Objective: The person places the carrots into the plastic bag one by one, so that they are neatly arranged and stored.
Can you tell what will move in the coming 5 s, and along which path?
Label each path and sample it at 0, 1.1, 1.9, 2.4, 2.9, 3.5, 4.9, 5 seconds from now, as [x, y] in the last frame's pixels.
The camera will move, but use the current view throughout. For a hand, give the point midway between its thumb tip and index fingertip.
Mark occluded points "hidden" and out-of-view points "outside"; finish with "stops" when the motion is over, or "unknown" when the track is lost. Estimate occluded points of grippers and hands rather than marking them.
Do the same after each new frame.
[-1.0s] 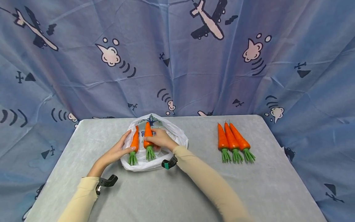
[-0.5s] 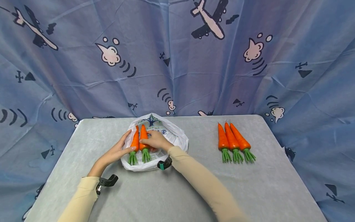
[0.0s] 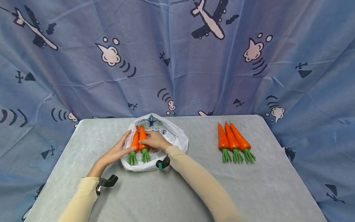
right hand: [148, 137] [148, 137] [153, 133] [163, 129] [181, 128] [201, 131] [230, 134] [230, 135]

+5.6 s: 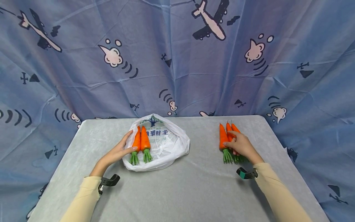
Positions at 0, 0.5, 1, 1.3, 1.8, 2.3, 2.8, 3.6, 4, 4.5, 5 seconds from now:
orange carrot with green top: [224, 140] [222, 140] [220, 139] [217, 139] [215, 139] [213, 139] [213, 139] [212, 138] [208, 136] [199, 138] [190, 139]
right hand: [231, 137] [228, 136] [226, 136] [223, 137] [220, 137] [219, 136] [219, 136] [218, 135] [214, 134] [205, 136] [196, 139]

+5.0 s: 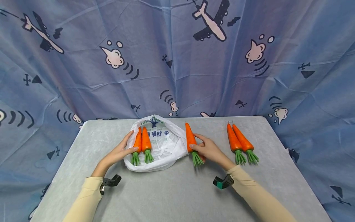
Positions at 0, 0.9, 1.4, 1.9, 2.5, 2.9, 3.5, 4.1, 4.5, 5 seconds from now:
orange carrot with green top: [191, 140] [176, 143] [169, 141] [163, 139] [157, 136] [156, 136] [155, 138] [154, 139] stops
right hand: [197, 140] [182, 142] [175, 140] [169, 137] [163, 133] [162, 134] [161, 136] stops

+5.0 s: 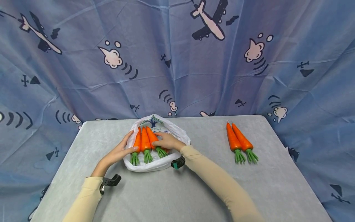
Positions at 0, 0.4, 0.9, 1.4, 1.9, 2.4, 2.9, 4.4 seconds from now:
right hand: [159, 138] [159, 138] [161, 137] [165, 135] [181, 128] [203, 128] [228, 129] [240, 135]

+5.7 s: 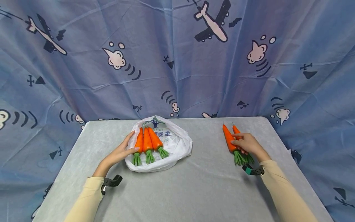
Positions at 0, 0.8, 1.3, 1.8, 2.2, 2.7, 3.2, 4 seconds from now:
orange carrot with green top: [230, 141] [226, 140] [224, 140] [223, 140] [223, 139] [222, 139] [222, 139] [215, 138]
right hand: [237, 138] [232, 139] [231, 138] [229, 137] [228, 137] [228, 138] [228, 137] [221, 136]

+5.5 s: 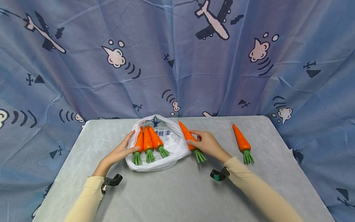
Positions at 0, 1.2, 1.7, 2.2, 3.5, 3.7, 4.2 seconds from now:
orange carrot with green top: [189, 138] [174, 139] [169, 136] [166, 135] [163, 137] stops
right hand: [194, 136] [179, 137] [175, 135] [171, 133] [168, 134] stops

